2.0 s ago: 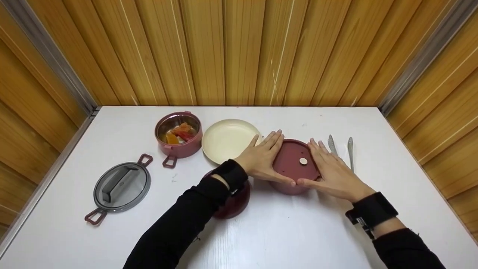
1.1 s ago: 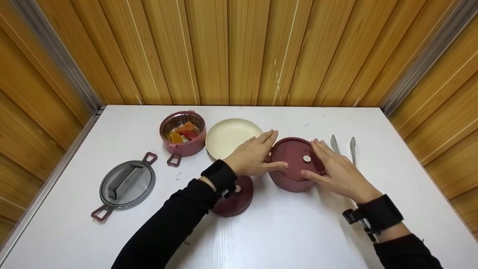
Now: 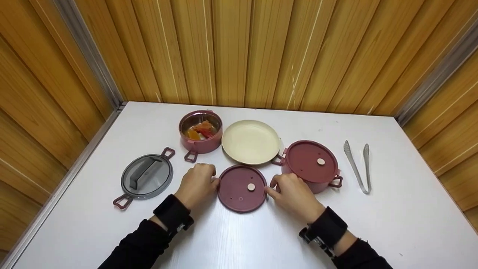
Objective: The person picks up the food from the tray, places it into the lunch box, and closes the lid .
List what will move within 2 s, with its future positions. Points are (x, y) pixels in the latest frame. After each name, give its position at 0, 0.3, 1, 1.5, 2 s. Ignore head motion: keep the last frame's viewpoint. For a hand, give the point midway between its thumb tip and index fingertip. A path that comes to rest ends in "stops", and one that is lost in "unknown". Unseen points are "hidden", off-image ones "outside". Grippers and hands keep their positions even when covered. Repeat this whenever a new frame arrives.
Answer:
maroon round lid with white valve: (242, 188) (241, 188) (241, 189) (234, 178) (217, 149)
left hand: (220, 180) (222, 183) (222, 184) (215, 174) (203, 146)
right hand: (272, 192) (270, 194) (270, 193) (264, 183) (250, 157)

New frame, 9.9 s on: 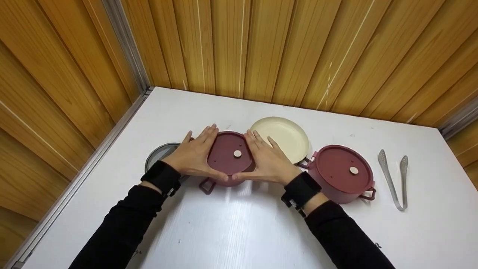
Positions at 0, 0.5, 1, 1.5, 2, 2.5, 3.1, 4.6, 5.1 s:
maroon round lid with white valve: (229, 152) (237, 171) (249, 186) (259, 187) (262, 183) (263, 181) (263, 181) (263, 181) (267, 173)
maroon lunch box tier: (229, 161) (237, 178) (248, 193) (258, 194) (261, 190) (262, 189) (262, 189) (262, 188) (266, 181)
left hand: (225, 155) (232, 172) (245, 187) (255, 186) (250, 181) (239, 170) (211, 166) (252, 190) (255, 183)
right hand: (244, 157) (254, 176) (268, 193) (277, 193) (280, 191) (283, 188) (289, 189) (287, 191) (292, 185)

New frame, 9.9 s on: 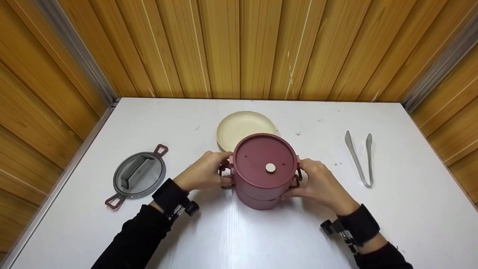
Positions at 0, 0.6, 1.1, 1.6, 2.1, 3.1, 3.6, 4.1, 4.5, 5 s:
left hand: (240, 175) (234, 166) (233, 143) (240, 145) stops
right hand: (287, 184) (293, 169) (303, 142) (294, 144) (291, 147) (290, 150) stops

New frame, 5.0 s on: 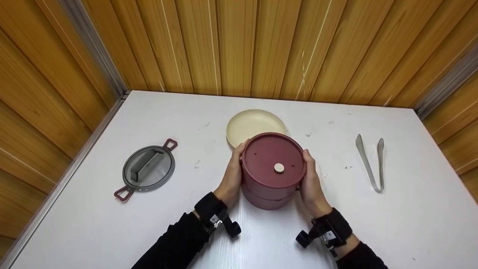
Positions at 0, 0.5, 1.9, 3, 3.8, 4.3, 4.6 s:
left hand: (253, 143) (252, 144) (234, 185) (240, 181) (244, 181) (243, 179) (225, 165)
right hand: (300, 150) (300, 150) (310, 181) (311, 188) (303, 184) (303, 181) (304, 175)

